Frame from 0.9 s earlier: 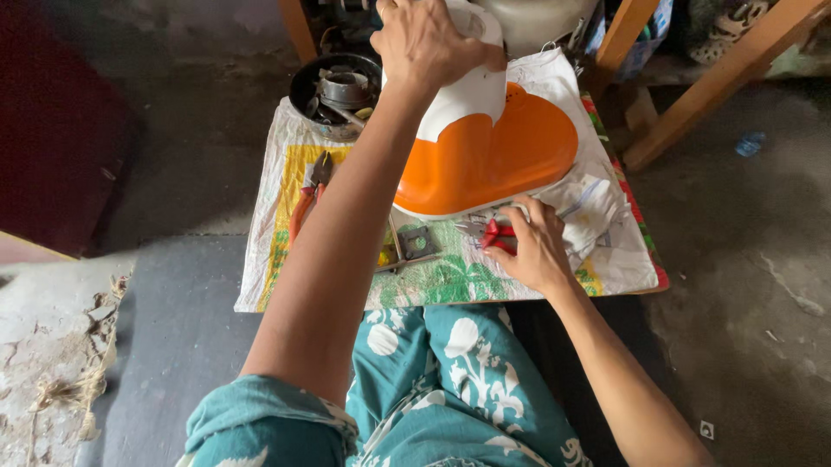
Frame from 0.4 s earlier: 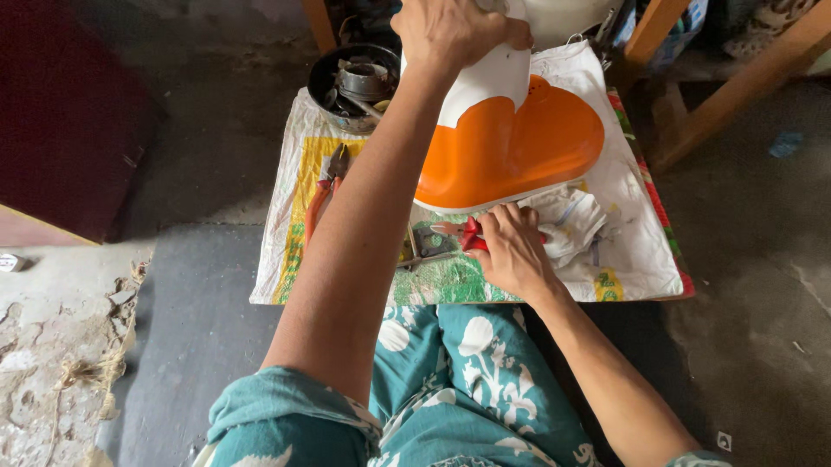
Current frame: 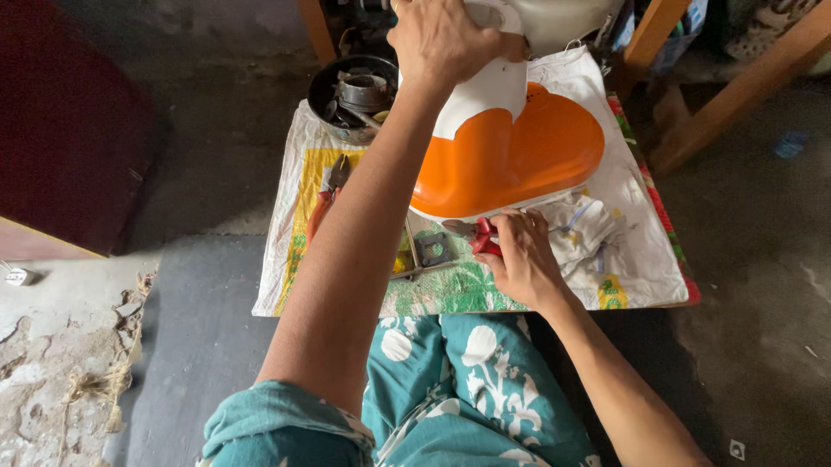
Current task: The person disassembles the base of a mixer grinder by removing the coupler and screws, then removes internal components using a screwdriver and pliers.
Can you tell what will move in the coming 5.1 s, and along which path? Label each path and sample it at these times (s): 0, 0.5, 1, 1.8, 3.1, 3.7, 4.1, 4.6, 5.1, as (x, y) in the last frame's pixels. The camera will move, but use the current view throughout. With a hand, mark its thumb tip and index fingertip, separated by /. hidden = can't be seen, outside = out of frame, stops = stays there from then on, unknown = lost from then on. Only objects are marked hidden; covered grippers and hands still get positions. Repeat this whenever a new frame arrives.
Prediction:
orange and white mixer grinder base: (491, 123) (499, 126) (503, 123) (493, 110) (492, 105) (491, 107) (491, 105) (491, 106) (498, 109)
red-handled cutting pliers: (482, 236) (459, 218) (432, 195) stops
left hand: (516, 51)/outside (525, 58)/(462, 2) (533, 69)/outside (509, 177)/(404, 133) (506, 175)/(406, 137) (506, 176)/(405, 138) (502, 176)/(406, 138) (498, 164)/(410, 126) (507, 128)/(392, 21)
right hand: (479, 257)/(489, 221) (385, 213)/(397, 207) (511, 186)/(538, 163) (510, 190)/(536, 158) (511, 187)/(537, 154) stops

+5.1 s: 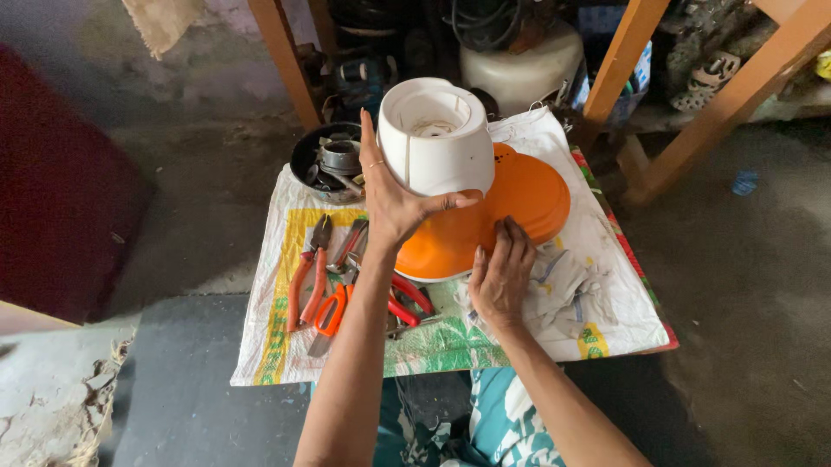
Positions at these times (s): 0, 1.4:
left hand: (467, 204)/(358, 116) (467, 183)/(409, 133)

